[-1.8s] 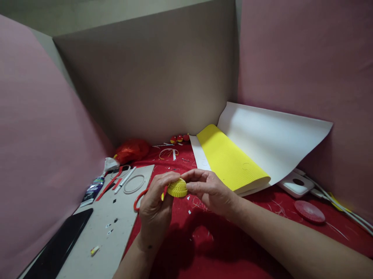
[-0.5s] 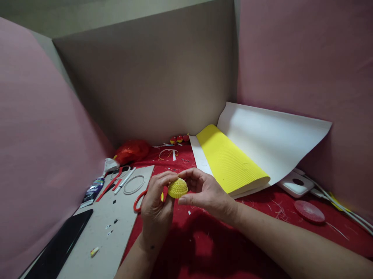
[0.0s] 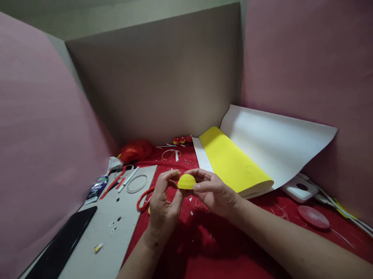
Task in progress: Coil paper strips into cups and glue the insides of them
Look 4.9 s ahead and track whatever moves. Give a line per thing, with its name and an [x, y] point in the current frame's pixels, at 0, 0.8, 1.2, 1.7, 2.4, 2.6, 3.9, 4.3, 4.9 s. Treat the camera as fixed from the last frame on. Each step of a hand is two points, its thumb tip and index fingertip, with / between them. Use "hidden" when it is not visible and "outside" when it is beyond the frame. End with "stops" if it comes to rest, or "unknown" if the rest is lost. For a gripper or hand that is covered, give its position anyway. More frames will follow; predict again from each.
yellow coiled paper cup: [186, 182] [187, 185] [191, 176] [198, 172] [198, 176] [197, 177] [179, 222] [185, 221] [185, 221]
dark purple glue tube: [97, 189] [97, 189] [97, 189] [97, 189] [97, 189] hidden hidden [115, 220] [133, 250]
white glue cap: [108, 172] [108, 172] [108, 172] [108, 172] [108, 172] hidden hidden [143, 183] [168, 198]
short white paper strip: hidden hidden hidden hidden hidden hidden hidden [162, 207] [176, 262]
left hand: [182, 186]/[179, 173] [179, 188]/[182, 182] [173, 186]/[175, 175] [171, 183]/[176, 176] [158, 180]/[161, 174] [119, 176]/[119, 173] unknown
right hand: [194, 190]/[190, 174] [187, 199]/[187, 177] [196, 182]/[191, 169] [203, 166]/[192, 167] [202, 172]/[193, 170] [202, 174]/[192, 172] [177, 233]/[176, 217] [183, 210]/[178, 204] [166, 225]/[165, 218]

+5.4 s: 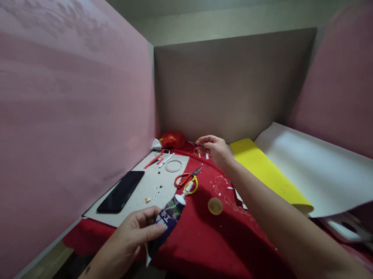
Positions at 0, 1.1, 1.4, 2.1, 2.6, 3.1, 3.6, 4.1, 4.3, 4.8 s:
yellow coiled paper cup: [216, 206] [216, 206] [216, 206] [216, 206] [216, 206] [215, 206] [215, 205] [215, 205] [216, 198] [225, 185]
dark purple glue tube: [165, 225] [192, 213] [203, 200] [209, 164] [176, 162] [112, 185] [100, 196] [170, 185] [184, 176] [212, 157]
white glue cap: [188, 188] hidden hidden [227, 177] [223, 178] [170, 190] [163, 203] stops
left hand: [167, 225]/[169, 219] [167, 233]/[180, 189] unknown
right hand: [203, 147]/[201, 141] [219, 200]/[217, 194] [228, 193]/[225, 188] [229, 175]/[228, 179] [226, 180]/[226, 180] [169, 191]/[171, 191] [176, 190]/[170, 190] [214, 223]/[208, 191] [213, 208]/[210, 185] [222, 193]/[224, 179]

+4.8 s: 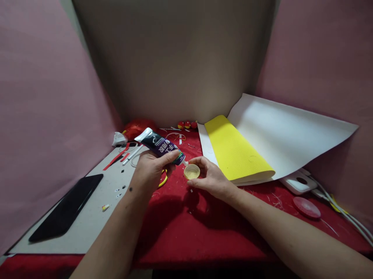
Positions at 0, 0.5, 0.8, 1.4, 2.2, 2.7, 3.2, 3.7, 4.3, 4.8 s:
dark purple glue tube: [161, 146] [159, 152] [158, 151] [155, 150] [167, 156] [166, 158] [169, 163] [169, 167] [170, 165] [167, 164]
left hand: [179, 152]/[175, 158] [160, 141]/[172, 144] [161, 144]/[169, 139] [172, 149]/[178, 146] [188, 164]/[181, 172] [187, 166]/[181, 174] [187, 168]/[183, 174] [187, 170]/[185, 167] [186, 169]/[181, 169] [184, 169]/[177, 170]

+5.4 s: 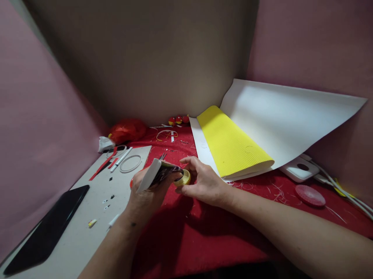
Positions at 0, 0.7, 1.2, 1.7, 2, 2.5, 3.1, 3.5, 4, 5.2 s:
dark purple glue tube: [159, 174] [162, 177] [156, 172] [156, 166] [156, 163] [156, 169] stops
left hand: [177, 175]/[174, 173] [178, 176]/[179, 177] [176, 174]/[169, 179] [176, 172]/[167, 185] [175, 172]/[166, 186] [174, 171]/[171, 173] [175, 173]/[173, 173] [175, 172]/[172, 173] [174, 173]/[172, 174] [175, 171]/[169, 175]

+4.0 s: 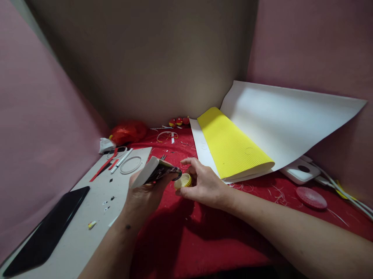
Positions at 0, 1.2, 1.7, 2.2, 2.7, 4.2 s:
dark purple glue tube: [157, 171] [157, 170] [144, 166] [154, 168] [153, 170] [156, 176]
left hand: [174, 175]/[172, 175] [174, 173]/[169, 177] [169, 171]/[162, 178] [174, 174]/[169, 181] [171, 172]/[169, 175] [173, 178]/[171, 179]
right hand: [180, 191]/[180, 166] [180, 191]/[181, 164] [179, 190]/[183, 172] [179, 192]/[179, 172] [179, 192]/[181, 174] [179, 191]/[181, 176]

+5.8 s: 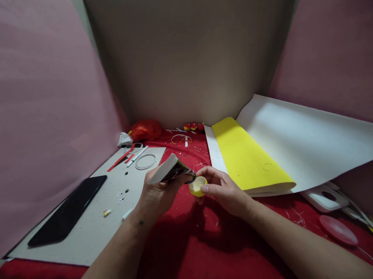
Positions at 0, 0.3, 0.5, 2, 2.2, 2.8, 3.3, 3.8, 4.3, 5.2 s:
dark purple glue tube: [171, 170] [169, 169] [169, 169] [176, 175] [177, 176] [175, 180] [173, 179] [170, 177] [167, 174] [168, 172]
left hand: [188, 174]/[188, 176] [187, 173]/[184, 178] [187, 174]/[184, 178] [195, 179]/[195, 181] [195, 180]/[194, 183] [193, 181]/[193, 184] [192, 181]/[192, 182] [190, 180]/[192, 176] [190, 177]/[186, 178] [192, 176]/[192, 179]
right hand: [200, 189]/[197, 179] [200, 190]/[198, 179] [200, 189]/[198, 177] [206, 185]/[195, 177] [205, 186]/[196, 178] [206, 184]/[194, 179] [207, 181]/[195, 179] [207, 180]/[196, 180] stops

